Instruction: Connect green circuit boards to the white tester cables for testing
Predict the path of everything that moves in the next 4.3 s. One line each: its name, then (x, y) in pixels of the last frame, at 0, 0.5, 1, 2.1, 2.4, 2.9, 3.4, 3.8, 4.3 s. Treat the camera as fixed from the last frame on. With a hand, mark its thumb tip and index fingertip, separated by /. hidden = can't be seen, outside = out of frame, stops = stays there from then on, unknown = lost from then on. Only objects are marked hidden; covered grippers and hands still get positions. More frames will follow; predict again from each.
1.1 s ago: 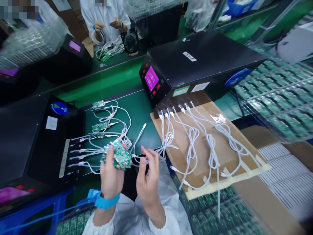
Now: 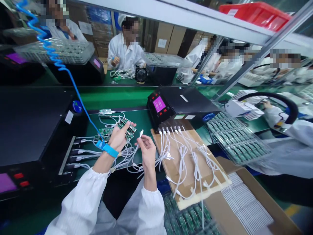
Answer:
stack of green circuit boards: (127, 129) (124, 126) (130, 128) (138, 129) (139, 130) (140, 131) (138, 131) (139, 131) (128, 137)
white tester cable: (138, 142) (137, 140) (139, 139) (146, 137) (147, 137) (148, 138) (147, 137) (147, 137) (136, 151)
left hand: (133, 119)/(132, 123) (130, 117)/(127, 119) (133, 122)/(128, 120) (145, 126)/(145, 122) (147, 129)/(147, 125) (145, 132)/(147, 128) (147, 124)/(145, 128) (149, 126)/(146, 129) (131, 121)/(131, 128)
right hand: (138, 138)/(140, 136) (136, 136)/(133, 134) (136, 139)/(137, 136) (149, 128)/(147, 125) (150, 128)/(148, 127) (148, 129)/(146, 128) (147, 129)/(146, 128) (149, 129)/(146, 128) (145, 134)/(147, 129)

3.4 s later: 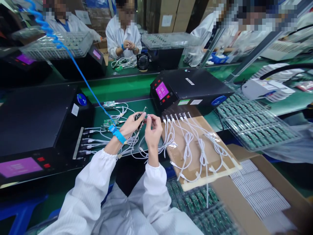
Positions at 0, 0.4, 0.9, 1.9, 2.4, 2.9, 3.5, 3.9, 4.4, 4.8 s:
stack of green circuit boards: (140, 120) (141, 120) (130, 126) (138, 135) (144, 133) (142, 134) (140, 137) (141, 136) (140, 136) (145, 137)
white tester cable: (149, 125) (149, 125) (141, 139) hidden hidden hidden hidden hidden hidden hidden
white tester cable: hidden hidden hidden (149, 155) (154, 150) (154, 147) stops
left hand: (148, 112)/(147, 116) (150, 114)/(148, 118) (132, 110)/(133, 117) (142, 127)/(143, 128) (147, 129)/(145, 124) (153, 127)/(142, 116) (152, 130)/(144, 118) (153, 130)/(146, 119) (151, 129)/(145, 119) (155, 136)/(153, 123)
right hand: (149, 117)/(147, 116) (151, 117)/(148, 117) (148, 122)/(150, 118) (153, 158)/(147, 154) (152, 151)/(151, 145) (153, 147)/(150, 143) (154, 145)/(150, 142) (152, 145)/(149, 142) (158, 143)/(163, 139) (161, 129)/(160, 126)

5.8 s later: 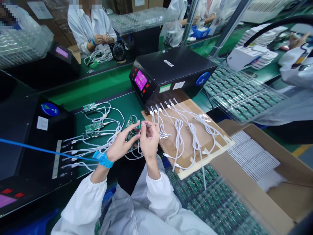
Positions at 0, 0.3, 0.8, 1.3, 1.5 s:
stack of green circuit boards: (131, 137) (131, 137) (126, 132) (121, 135) (122, 139)
white tester cable: (139, 146) (138, 147) (135, 146) stops
left hand: (141, 135)/(140, 122) (140, 134)/(141, 121) (134, 127)/(129, 117) (122, 125)/(121, 121) (123, 136)/(120, 125)

